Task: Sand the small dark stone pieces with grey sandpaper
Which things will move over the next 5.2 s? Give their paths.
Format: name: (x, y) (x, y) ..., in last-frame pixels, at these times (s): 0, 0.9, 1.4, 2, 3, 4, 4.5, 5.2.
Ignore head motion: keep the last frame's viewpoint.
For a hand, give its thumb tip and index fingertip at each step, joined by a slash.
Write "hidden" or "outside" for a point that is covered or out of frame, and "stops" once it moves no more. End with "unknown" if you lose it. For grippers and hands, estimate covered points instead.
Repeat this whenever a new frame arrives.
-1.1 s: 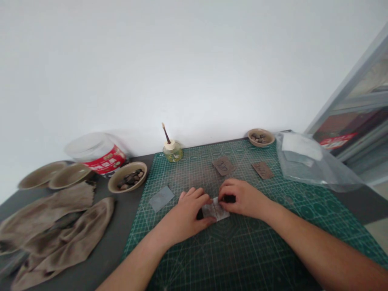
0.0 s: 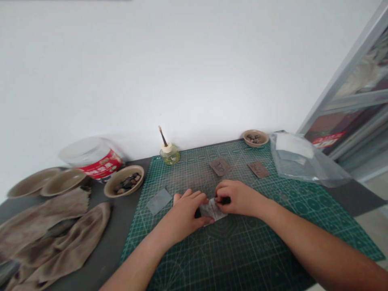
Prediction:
grey sandpaper pad with a pale worn face: (212, 210) (212, 210) (212, 210) (212, 210) (212, 210) (212, 211) (214, 203) (208, 180)
small dark stone piece: (216, 200) (217, 197) (214, 200) (214, 205) (212, 211) (200, 195) (198, 195) (195, 188)
left hand: (212, 223)/(208, 210) (212, 222)/(208, 210) (212, 222)/(208, 211) (212, 223)/(207, 211) (212, 223)/(206, 211) (200, 198)/(199, 197) (198, 197)/(197, 197) (197, 193)/(196, 192)
right hand: (222, 205)/(222, 205) (218, 205)/(218, 204) (220, 208)/(220, 207) (221, 213)/(223, 212) (219, 214)/(220, 212) (212, 225)/(209, 199) (215, 208)/(214, 203) (206, 187)/(207, 187)

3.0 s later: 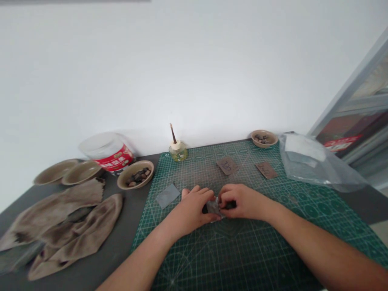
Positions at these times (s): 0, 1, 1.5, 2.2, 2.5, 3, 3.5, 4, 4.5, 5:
grey sandpaper pad with a pale worn face: (214, 209) (219, 207) (222, 200) (217, 177) (219, 175) (218, 181) (218, 184) stops
small dark stone piece: (219, 207) (207, 192) (206, 191) (203, 184) (206, 181) (206, 184) (205, 187) (206, 190) stops
left hand: (219, 219)/(213, 207) (208, 194)/(206, 194) (205, 193)/(204, 193) (205, 189)/(204, 188) (206, 186)/(210, 181) (208, 190)/(203, 188) (208, 192)/(202, 184) (209, 194)/(204, 186) stops
right hand: (226, 210)/(227, 209) (219, 221)/(216, 196) (223, 204)/(222, 199) (215, 183)/(216, 183) (212, 182)/(213, 182) (213, 187)/(210, 185) (212, 190)/(207, 188) (212, 192)/(208, 189) stops

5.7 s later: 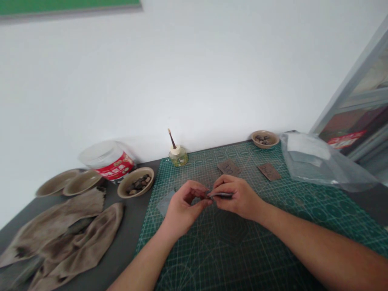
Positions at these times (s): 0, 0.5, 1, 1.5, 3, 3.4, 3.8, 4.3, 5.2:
grey sandpaper pad with a pale worn face: (221, 194) (221, 194) (221, 196) (223, 184) (215, 192) (216, 188) (218, 186) (220, 182) (217, 188)
small dark stone piece: (209, 197) (208, 198) (207, 198) (205, 187) (205, 192) (204, 188) (204, 188) (201, 186) (205, 189)
left hand: (210, 201)/(205, 194) (211, 202)/(205, 194) (210, 202)/(205, 194) (208, 195)/(205, 187) (207, 194)/(205, 195) (206, 194)/(204, 195) (205, 194)/(202, 195) (204, 193)/(200, 188) (208, 195)/(204, 199)
right hand: (214, 201)/(208, 196) (215, 201)/(209, 197) (216, 203)/(209, 199) (219, 190)/(216, 189) (211, 195)/(204, 189) (212, 194)/(205, 189) (213, 193)/(208, 191) (216, 186)/(214, 189) (213, 195)/(206, 190)

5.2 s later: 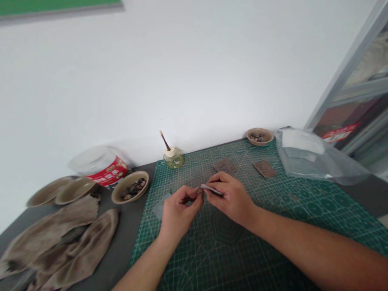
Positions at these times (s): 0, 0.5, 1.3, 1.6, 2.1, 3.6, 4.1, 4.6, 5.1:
grey sandpaper pad with a pale worn face: (212, 189) (210, 192) (212, 186) (212, 185) (212, 188) (213, 212) stops
small dark stone piece: (199, 191) (200, 193) (199, 192) (199, 191) (198, 193) (203, 192) (206, 196) (211, 200) (212, 204)
left hand: (203, 197)/(199, 201) (202, 198)/(200, 201) (203, 198)/(197, 198) (202, 196)/(196, 200) (201, 197)/(194, 202) (204, 198)/(200, 191) (207, 202)/(203, 197) (207, 210)/(210, 206) (207, 210)/(211, 204)
right hand: (207, 196)/(200, 192) (207, 195)/(201, 193) (208, 192)/(205, 195) (208, 193)/(205, 196) (207, 197)/(203, 197) (206, 196)/(203, 188) (206, 194)/(207, 195) (213, 207)/(212, 199) (217, 212)/(213, 204)

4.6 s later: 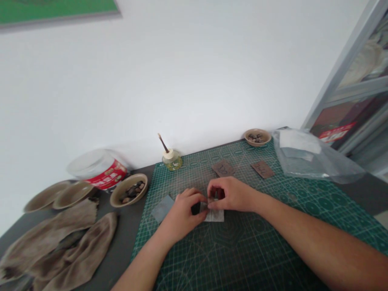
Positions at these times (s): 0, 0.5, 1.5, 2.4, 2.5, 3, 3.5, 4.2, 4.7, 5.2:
small dark stone piece: (210, 201) (211, 205) (211, 209) (211, 205) (212, 210) (212, 203) (216, 204) (216, 211) (215, 201) (211, 209)
right hand: (212, 208)/(211, 200) (216, 213)/(212, 205) (215, 213)/(214, 212) (216, 212)/(215, 211) (217, 213)/(215, 212) (216, 207)/(215, 207) (221, 211)/(219, 210) (222, 214)/(219, 213) (217, 210)/(216, 211) (217, 216)/(215, 216)

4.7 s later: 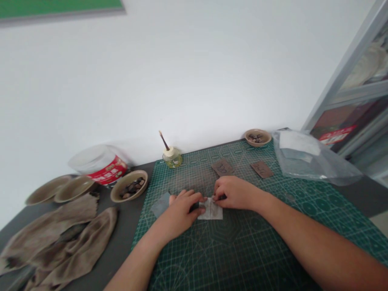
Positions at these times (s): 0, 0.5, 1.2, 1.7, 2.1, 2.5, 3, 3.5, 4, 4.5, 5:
grey sandpaper pad with a pale worn face: (210, 210) (210, 210) (210, 210) (210, 210) (210, 210) (210, 210) (210, 209) (209, 201) (210, 193) (211, 188) (210, 185)
small dark stone piece: (213, 199) (210, 207) (211, 208) (216, 212) (214, 205) (207, 200) (197, 194) (195, 189) (196, 191) (195, 189) hidden
left hand: (203, 210)/(205, 206) (202, 210)/(204, 208) (202, 209)/(205, 208) (202, 208)/(205, 208) (202, 209)/(205, 207) (203, 211)/(209, 200) (198, 196)/(200, 194) (196, 193)/(197, 186) (198, 194)/(195, 187) (198, 193)/(194, 189) (200, 195)/(202, 188)
right hand: (216, 209)/(214, 209) (216, 214)/(213, 214) (214, 216)/(211, 214) (218, 217)/(214, 217) (217, 215)/(214, 215) (213, 207)/(210, 204) (213, 221)/(208, 197) (216, 208)/(209, 193) (213, 200)/(206, 192) (209, 194)/(207, 185) (216, 190)/(212, 182)

